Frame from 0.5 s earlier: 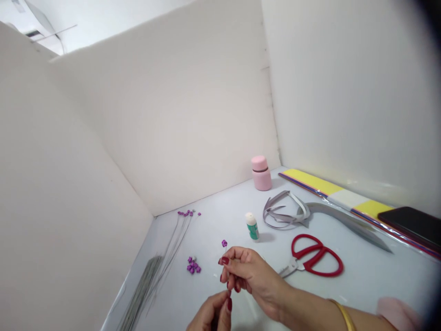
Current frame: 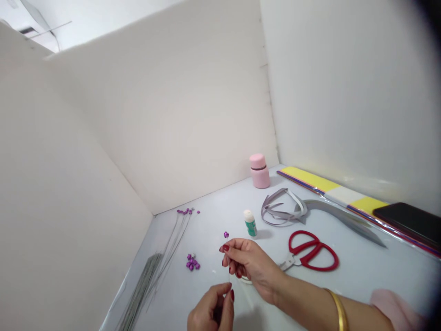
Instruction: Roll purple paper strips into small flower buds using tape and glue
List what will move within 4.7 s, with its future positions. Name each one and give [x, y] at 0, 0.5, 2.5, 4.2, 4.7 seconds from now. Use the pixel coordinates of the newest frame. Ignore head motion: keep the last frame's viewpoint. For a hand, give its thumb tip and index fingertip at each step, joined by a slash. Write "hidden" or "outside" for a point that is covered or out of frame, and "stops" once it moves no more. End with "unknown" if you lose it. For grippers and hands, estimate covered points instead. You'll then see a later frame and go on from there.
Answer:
purple paper flower bud: [226, 234] [227, 234] [229, 246] [230, 232] [231, 211]
thin gray floral wire: [229, 279] [228, 275] [224, 284] [232, 303] [265, 289]
right hand: [223, 247]/[224, 253] [224, 246]/[224, 251] [224, 257]/[222, 267] [226, 243]/[224, 253] [233, 224]/[228, 229]

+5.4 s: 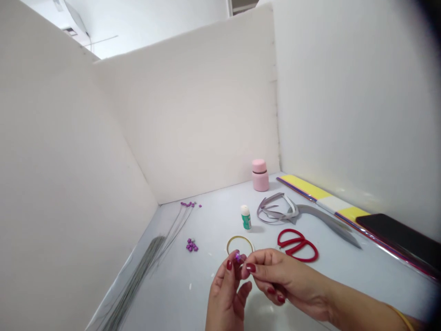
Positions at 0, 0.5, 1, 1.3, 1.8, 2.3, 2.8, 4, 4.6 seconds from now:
purple paper flower bud: [238, 258] [235, 257] [236, 262] [236, 267] [235, 266] [234, 264] [234, 267] [231, 263] [232, 263]
thin gray floral wire: [244, 265] [241, 264] [241, 269] [240, 273] [312, 280] [313, 280] [311, 274] [303, 274] [301, 274]
left hand: [231, 260]/[233, 254] [233, 257]/[234, 257] [234, 259]/[236, 264] [234, 261]/[237, 268] [232, 262]/[235, 267] [232, 260]/[234, 264] [233, 262]/[234, 272] [227, 257]/[229, 264] [231, 260]/[232, 264]

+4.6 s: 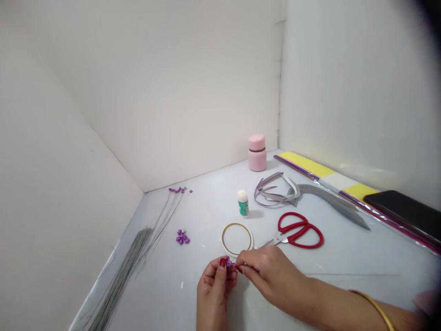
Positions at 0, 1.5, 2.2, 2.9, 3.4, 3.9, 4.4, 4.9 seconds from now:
purple paper flower bud: [229, 263] [229, 263] [229, 265] [228, 265] [229, 265] [226, 264] [223, 264] [215, 261]
thin gray floral wire: [316, 274] [313, 268] [313, 266] [311, 267] [311, 265] [327, 276] stops
green and white glue stick: [243, 203] [243, 203] [243, 203] [243, 203] [243, 203] [243, 203] [242, 202] [226, 236]
left hand: [228, 261]/[230, 263] [230, 264]/[230, 267] [232, 265]/[232, 268] [226, 260]/[228, 262] [228, 262]/[226, 262] [225, 266]/[224, 256] [226, 263]/[220, 258] [216, 260]/[213, 255]
right hand: [244, 264]/[243, 278] [249, 269]/[251, 282] [250, 271]/[250, 282] [246, 266]/[246, 276] [247, 267]/[246, 275] [246, 249]/[246, 256] [242, 207]/[240, 201] [235, 235]/[219, 228]

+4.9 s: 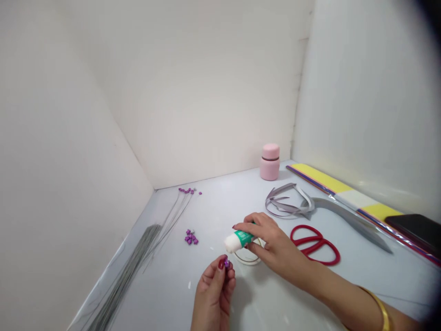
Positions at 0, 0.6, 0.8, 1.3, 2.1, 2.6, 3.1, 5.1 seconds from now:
purple paper flower bud: [227, 264] [231, 270] [232, 268] [232, 270] [231, 271] [235, 274] [233, 273] hidden
green and white glue stick: [240, 240] [239, 243] [237, 246] [237, 249] [237, 248] [238, 249] [237, 251] [273, 208]
left hand: [229, 263]/[226, 258] [228, 276]/[230, 252] [227, 275]/[220, 247] [228, 277]/[224, 252] [228, 275]/[222, 258] [231, 277]/[223, 259] [229, 270]/[216, 258] unknown
right hand: [250, 240]/[235, 231] [244, 251]/[230, 238] [242, 253]/[229, 242] [239, 257]/[227, 241] [240, 255]/[227, 242] [241, 256]/[228, 243] [243, 253]/[229, 243] [265, 209]/[267, 201]

